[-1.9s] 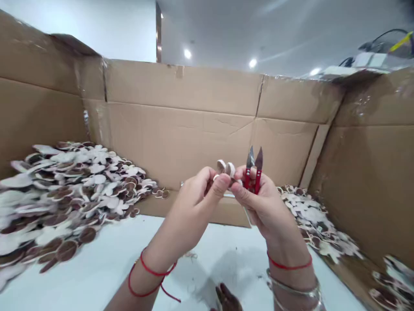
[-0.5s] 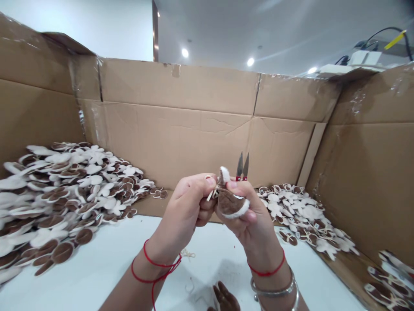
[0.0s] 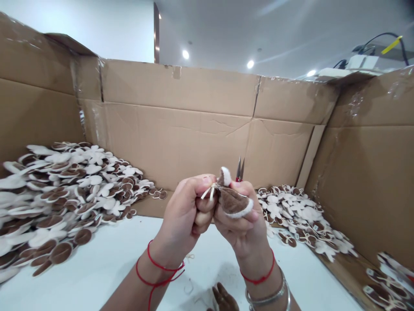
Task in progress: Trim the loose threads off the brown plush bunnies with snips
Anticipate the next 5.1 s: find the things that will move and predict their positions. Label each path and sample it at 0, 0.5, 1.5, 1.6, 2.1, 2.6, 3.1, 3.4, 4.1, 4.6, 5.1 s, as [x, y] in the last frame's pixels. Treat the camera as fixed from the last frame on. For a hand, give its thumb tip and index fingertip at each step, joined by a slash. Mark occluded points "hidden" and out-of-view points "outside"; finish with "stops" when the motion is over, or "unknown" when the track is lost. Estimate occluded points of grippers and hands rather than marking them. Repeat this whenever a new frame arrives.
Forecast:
brown and white plush bunny: [232, 197] [244, 183] [232, 177] [229, 178] [219, 178] [213, 177] [213, 177] [215, 178] [214, 177] [210, 174] [211, 176]
red-handled thread snips: [240, 174] [264, 168] [254, 172] [252, 173] [252, 182] [234, 192] [233, 192] [232, 191] [231, 188] [227, 191] [230, 190]
small cream fabric scrap: [209, 192] [207, 182] [216, 232] stops
left hand: [211, 183]/[201, 198] [207, 173]/[199, 191] [189, 169]/[183, 153] [201, 171]/[197, 153] [223, 185]/[215, 182] [215, 180]/[209, 183] [215, 179]/[210, 185] [216, 180]/[212, 188] [218, 179]/[211, 189] [209, 176]/[206, 190] [212, 178]/[209, 191]
right hand: [229, 186]/[238, 199] [251, 172]/[248, 187] [238, 176]/[243, 188] [235, 177]/[240, 188] [258, 161]/[239, 185] [229, 176]/[240, 211] [228, 177]/[239, 212] [226, 177]/[238, 209] [222, 177]/[236, 208] [219, 173]/[229, 208] [223, 172]/[228, 207]

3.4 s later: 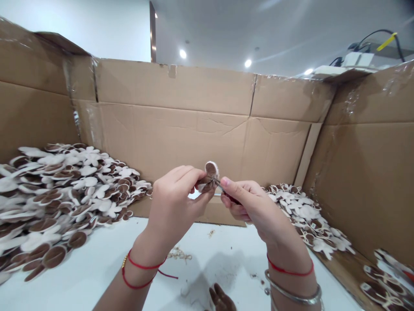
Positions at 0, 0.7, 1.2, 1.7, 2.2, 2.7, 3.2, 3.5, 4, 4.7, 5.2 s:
red-handled thread snips: [226, 191] [225, 188] [220, 192] [223, 190] [222, 191] [223, 192] [230, 198] [232, 201] [231, 199] [230, 197] [222, 194]
left hand: [210, 180]/[205, 189] [212, 179]/[204, 189] [202, 176]/[198, 191] [205, 178]/[202, 192] [202, 182]/[201, 195] [201, 182]/[203, 197] [206, 183]/[206, 197] [207, 185]/[210, 194] [206, 182]/[206, 193] [205, 182]/[209, 198] [204, 182]/[205, 194]
right hand: [219, 177]/[232, 209] [215, 177]/[230, 208] [211, 173]/[223, 209] [216, 172]/[221, 207] [215, 172]/[220, 206] [215, 172]/[219, 205] [222, 175]/[225, 216] [223, 181]/[229, 220] [223, 183]/[232, 220] [223, 175]/[227, 213] [215, 171]/[229, 213]

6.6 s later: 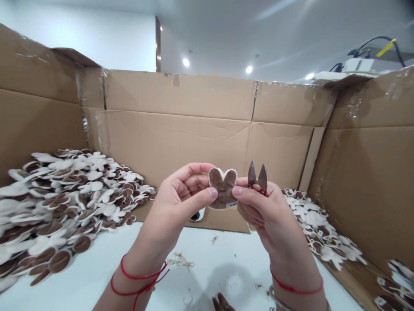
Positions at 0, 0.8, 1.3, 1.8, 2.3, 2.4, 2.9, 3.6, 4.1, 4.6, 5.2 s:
brown and white plush bunny: [223, 189] [228, 176] [227, 189] [212, 181] [215, 183] [217, 185] [218, 185] [228, 184] [228, 180] [234, 192] [232, 190]
red-handled thread snips: [257, 181] [251, 185] [259, 189] [239, 204] [239, 201] [239, 200] [236, 195] [256, 184] [255, 184] [253, 188] [259, 193]
left hand: [221, 191]/[217, 173] [223, 185]/[225, 174] [233, 202]/[227, 186] [215, 187]/[211, 184] [215, 189]/[214, 187] [217, 189]/[217, 188] [217, 189]/[217, 188] [231, 194]/[225, 184] [223, 185]/[214, 176] [223, 190]/[228, 190] [215, 186]/[220, 195]
right hand: [230, 188]/[231, 194] [223, 192]/[230, 201] [228, 195]/[230, 204] [229, 187]/[225, 190] [231, 181]/[227, 195] [231, 181]/[226, 195] [227, 179]/[224, 185] [236, 191]/[233, 184] [226, 193]/[232, 197] [236, 199]/[230, 196] [239, 206]/[230, 198]

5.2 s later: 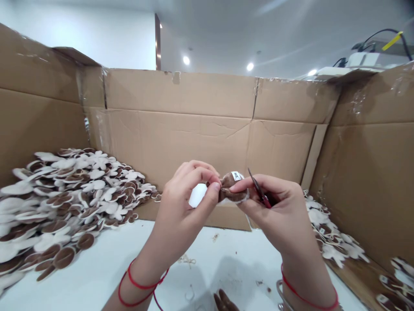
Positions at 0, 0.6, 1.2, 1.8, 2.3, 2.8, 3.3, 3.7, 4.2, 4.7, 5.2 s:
brown and white plush bunny: [233, 187] [226, 188] [222, 191] [232, 187] [236, 189] [226, 196] [216, 201] [212, 203] [212, 199] [210, 203] [216, 214]
red-handled thread snips: [260, 190] [255, 197] [237, 194] [265, 182] [270, 186] [258, 185] [239, 187] [227, 187] [232, 186] [233, 195] [231, 203]
left hand: [216, 183]/[220, 193] [212, 180]/[218, 187] [210, 184]/[219, 189] [211, 182]/[220, 187] [225, 193]/[232, 185] [209, 180]/[213, 189] [198, 181]/[206, 191] [188, 186]/[199, 189] [200, 172]/[201, 186] [197, 177]/[204, 184] [201, 187]/[214, 193]
right hand: [239, 203]/[231, 196] [228, 208]/[222, 191] [238, 192]/[219, 201] [231, 191]/[231, 192] [238, 196]/[234, 195] [228, 194]/[234, 205] [215, 195]/[225, 211] [210, 202]/[223, 218] [211, 194]/[224, 217] [208, 204]/[217, 213] [222, 200]/[250, 229]

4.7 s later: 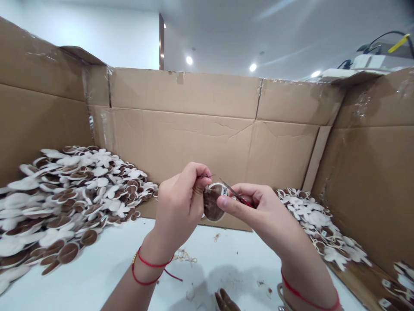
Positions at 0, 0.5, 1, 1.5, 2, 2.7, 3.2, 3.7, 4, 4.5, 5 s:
brown and white plush bunny: [214, 201] [220, 212] [225, 220] [225, 221] [224, 218] [223, 219] [224, 214] [231, 190] [229, 188] [227, 198] [223, 193]
red-handled thread snips: [237, 194] [235, 202] [234, 206] [234, 206] [234, 202] [235, 203] [235, 188] [258, 177] [254, 176] [263, 186] [264, 183]
left hand: [202, 175]/[209, 183] [205, 186]/[218, 192] [214, 191]/[225, 199] [214, 190]/[225, 200] [211, 186]/[220, 197] [209, 187]/[221, 197] [208, 181]/[214, 192] [189, 168]/[182, 191] [198, 176]/[198, 156] [222, 186]/[222, 191] [218, 186]/[218, 187]
right hand: [213, 202]/[221, 212] [227, 199]/[253, 228] [226, 208]/[242, 236] [225, 209]/[258, 234] [226, 202]/[256, 227] [225, 204]/[260, 229] [233, 187]/[237, 209] [238, 179]/[249, 200] [237, 177]/[236, 192] [235, 184]/[235, 200] [236, 182]/[232, 197]

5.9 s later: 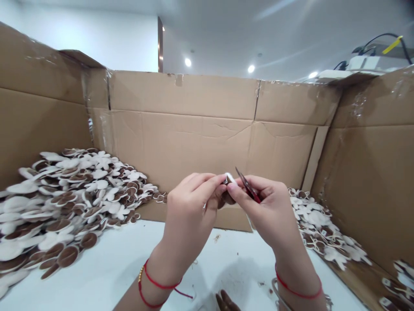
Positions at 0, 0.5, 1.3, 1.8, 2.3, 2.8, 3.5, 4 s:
brown and white plush bunny: [226, 190] [224, 202] [223, 207] [222, 208] [226, 209] [224, 206] [236, 220] [235, 214]
red-handled thread snips: [249, 187] [237, 191] [235, 194] [236, 183] [243, 176] [236, 178] [249, 181] [249, 172]
left hand: [220, 186]/[229, 181] [218, 189]/[221, 198] [225, 189]/[221, 207] [224, 185]/[216, 201] [220, 186]/[209, 197] [230, 186]/[216, 203] [236, 195]/[233, 209] [228, 190]/[213, 206]
right hand: [228, 186]/[226, 199] [229, 196]/[228, 206] [223, 196]/[223, 211] [221, 194]/[226, 203] [225, 189]/[233, 197] [224, 187]/[230, 200] [228, 202]/[247, 201] [229, 197]/[244, 191]

